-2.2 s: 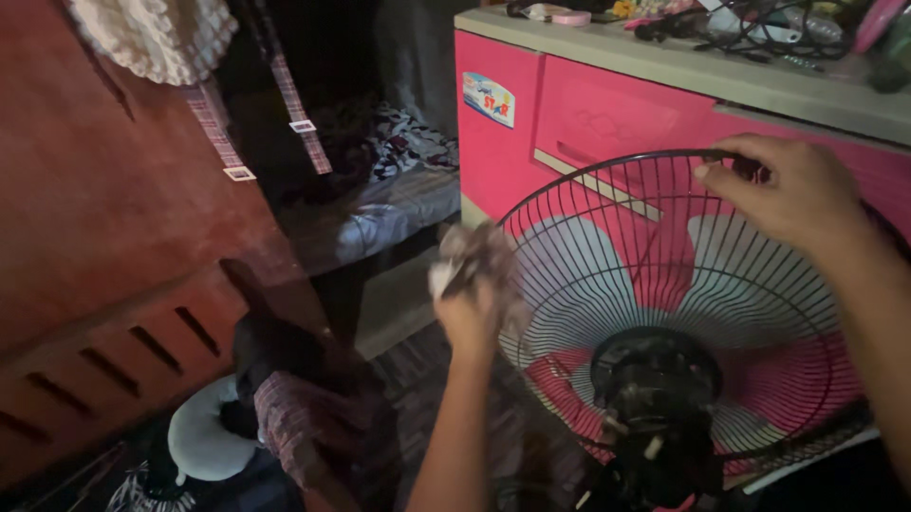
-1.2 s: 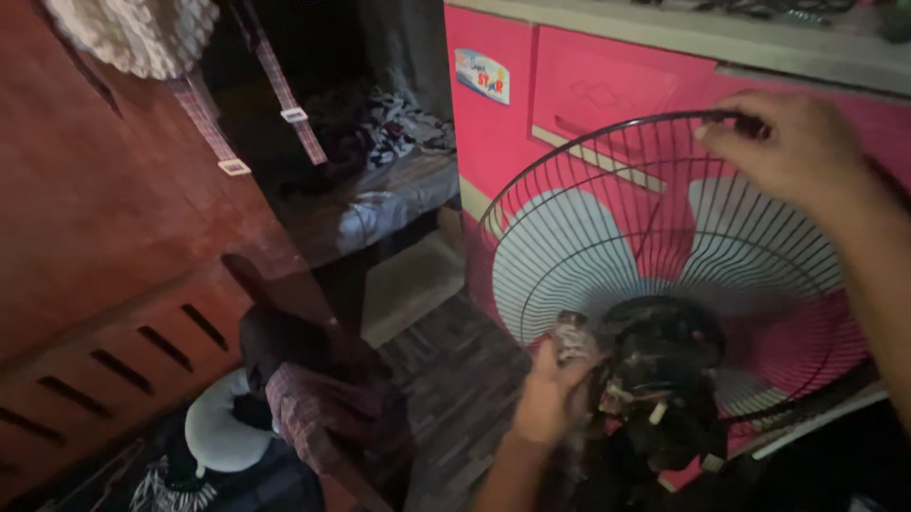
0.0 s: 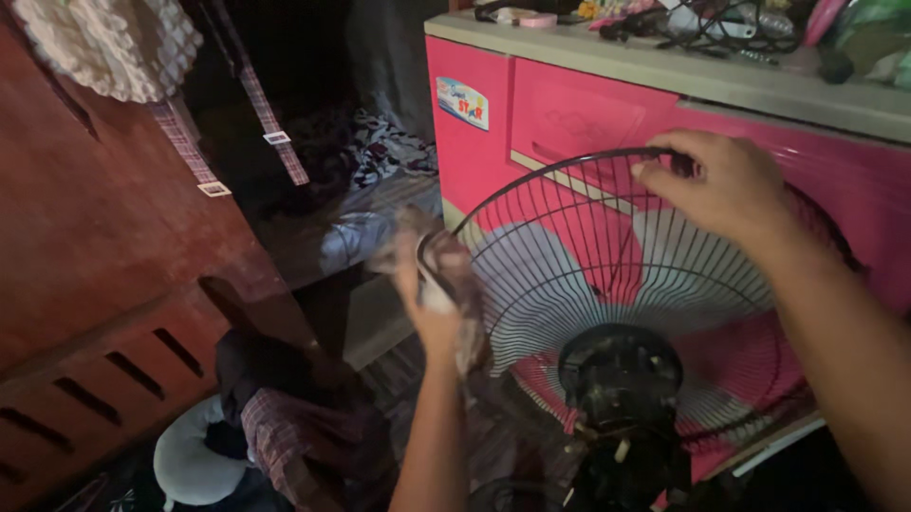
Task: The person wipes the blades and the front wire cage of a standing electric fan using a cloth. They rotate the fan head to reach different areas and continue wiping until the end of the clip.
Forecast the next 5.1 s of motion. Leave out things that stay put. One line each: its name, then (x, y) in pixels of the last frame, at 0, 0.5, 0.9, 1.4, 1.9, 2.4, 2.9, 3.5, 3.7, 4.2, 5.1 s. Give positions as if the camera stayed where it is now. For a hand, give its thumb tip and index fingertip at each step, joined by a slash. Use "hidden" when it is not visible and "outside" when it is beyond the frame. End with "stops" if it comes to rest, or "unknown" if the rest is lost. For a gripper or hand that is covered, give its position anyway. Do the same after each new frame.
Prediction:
grey-brown cloth rag: (438, 273) (521, 306) (482, 226) (567, 328) (558, 221) (572, 141) (627, 312) (634, 263) (632, 331) (695, 247) (739, 358)
standing electric fan with black wire cage: (626, 327) (636, 317) (639, 322) (638, 315) (638, 319) (633, 323) (645, 325) (646, 329) (640, 320) (650, 328) (691, 350)
left hand: (461, 265)/(431, 249) (547, 347)/(555, 321) (498, 236)/(490, 207) (571, 357)/(602, 336) (561, 275)/(590, 240) (564, 224)/(602, 186) (583, 354)/(632, 339) (598, 327)/(636, 304) (593, 355)/(628, 349) (656, 305)/(687, 277) (695, 287)/(695, 268)
right hand: (642, 174)/(653, 146) (662, 163)/(674, 139) (659, 166)/(671, 138) (648, 167)/(661, 139) (653, 165)/(664, 147) (641, 170)/(653, 147) (645, 166)/(660, 139) (696, 123)/(653, 147) (687, 130)/(651, 151) (729, 96)/(676, 105) (716, 399)/(757, 286)

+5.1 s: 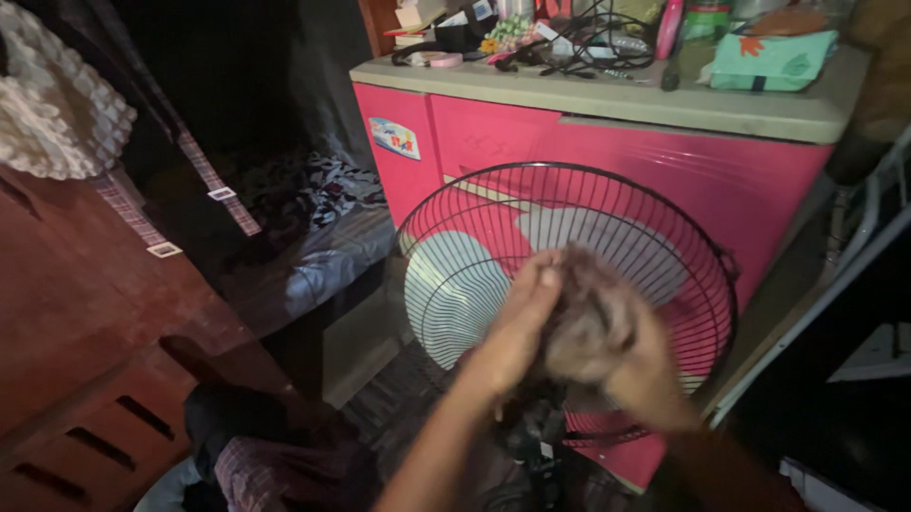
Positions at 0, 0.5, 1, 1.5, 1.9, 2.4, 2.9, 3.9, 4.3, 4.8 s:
grey-brown cloth rag: (584, 320) (537, 303) (576, 282) (621, 397) (645, 283) (703, 355) (631, 357) (711, 308) (647, 306) (614, 367)
standing electric fan with black wire cage: (548, 320) (541, 309) (543, 309) (531, 304) (531, 311) (536, 313) (537, 310) (540, 313) (541, 314) (547, 309)
left hand: (538, 269)/(551, 255) (517, 218)/(466, 164) (509, 222)/(448, 173) (506, 220)/(445, 176) (506, 224)/(447, 177) (504, 228)/(446, 182) (501, 230)/(447, 179) (510, 229)/(455, 179) (507, 204)/(463, 173) (524, 199)/(472, 167)
right hand: (569, 356)/(590, 262) (576, 340)/(533, 318) (579, 305)/(573, 302) (617, 431)/(600, 418) (635, 325)/(632, 288) (717, 357)/(723, 336) (637, 372)/(636, 363) (727, 278)/(739, 258) (621, 341)/(619, 311) (607, 400)/(608, 375)

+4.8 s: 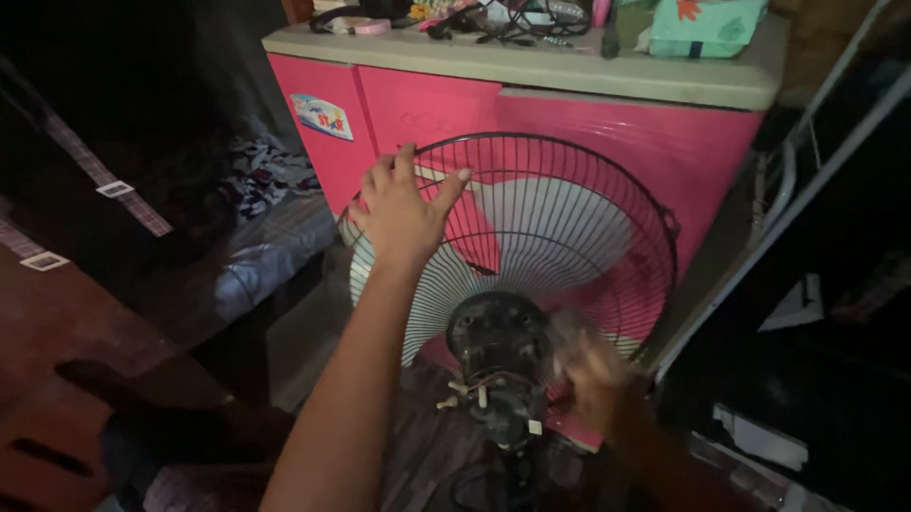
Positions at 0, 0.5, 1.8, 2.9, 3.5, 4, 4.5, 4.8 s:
grey-brown cloth rag: (569, 344) (594, 339) (549, 341) (588, 394) (430, 296) (349, 332) (410, 359) (287, 393)
standing electric fan with black wire cage: (503, 296) (500, 298) (513, 296) (508, 295) (520, 311) (514, 288) (512, 302) (511, 297)
left hand: (469, 180)/(409, 147) (466, 181)/(407, 153) (469, 186)/(424, 153) (476, 182)/(417, 155) (449, 327)/(385, 260) (308, 276)/(322, 250) (370, 308)/(348, 284) (224, 378)/(237, 348)
right hand: (566, 378)/(564, 353) (568, 396)/(564, 377) (575, 390)/(577, 366) (585, 419)/(569, 405) (443, 280)/(410, 234) (507, 166)/(544, 126) (513, 175)/(537, 145) (508, 169)/(534, 141)

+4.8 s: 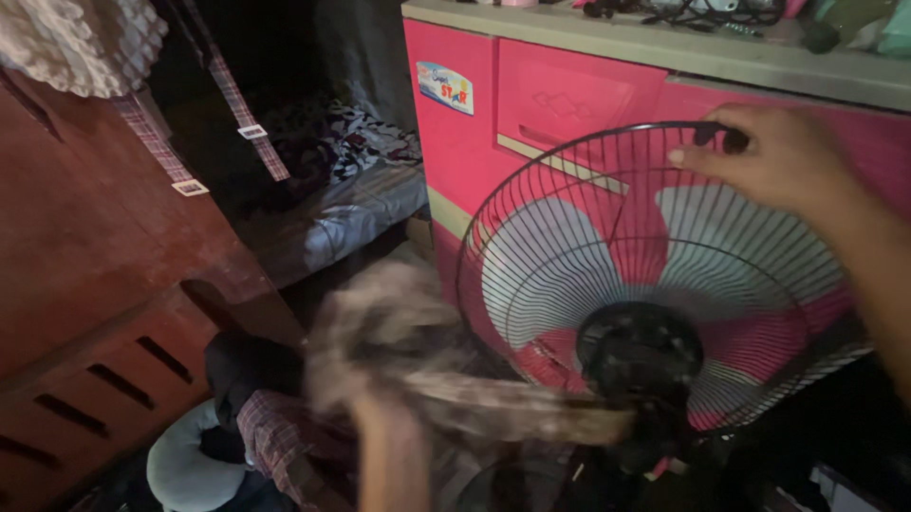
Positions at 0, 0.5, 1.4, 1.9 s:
grey-brown cloth rag: (413, 356) (559, 314) (682, 373) (524, 429)
left hand: (363, 329)/(372, 304) (542, 324)/(556, 310) (662, 398)/(673, 375) (516, 425)/(523, 414)
right hand: (679, 167)/(709, 141) (660, 167)/(688, 143) (650, 175)/(678, 139) (650, 170)/(678, 138)

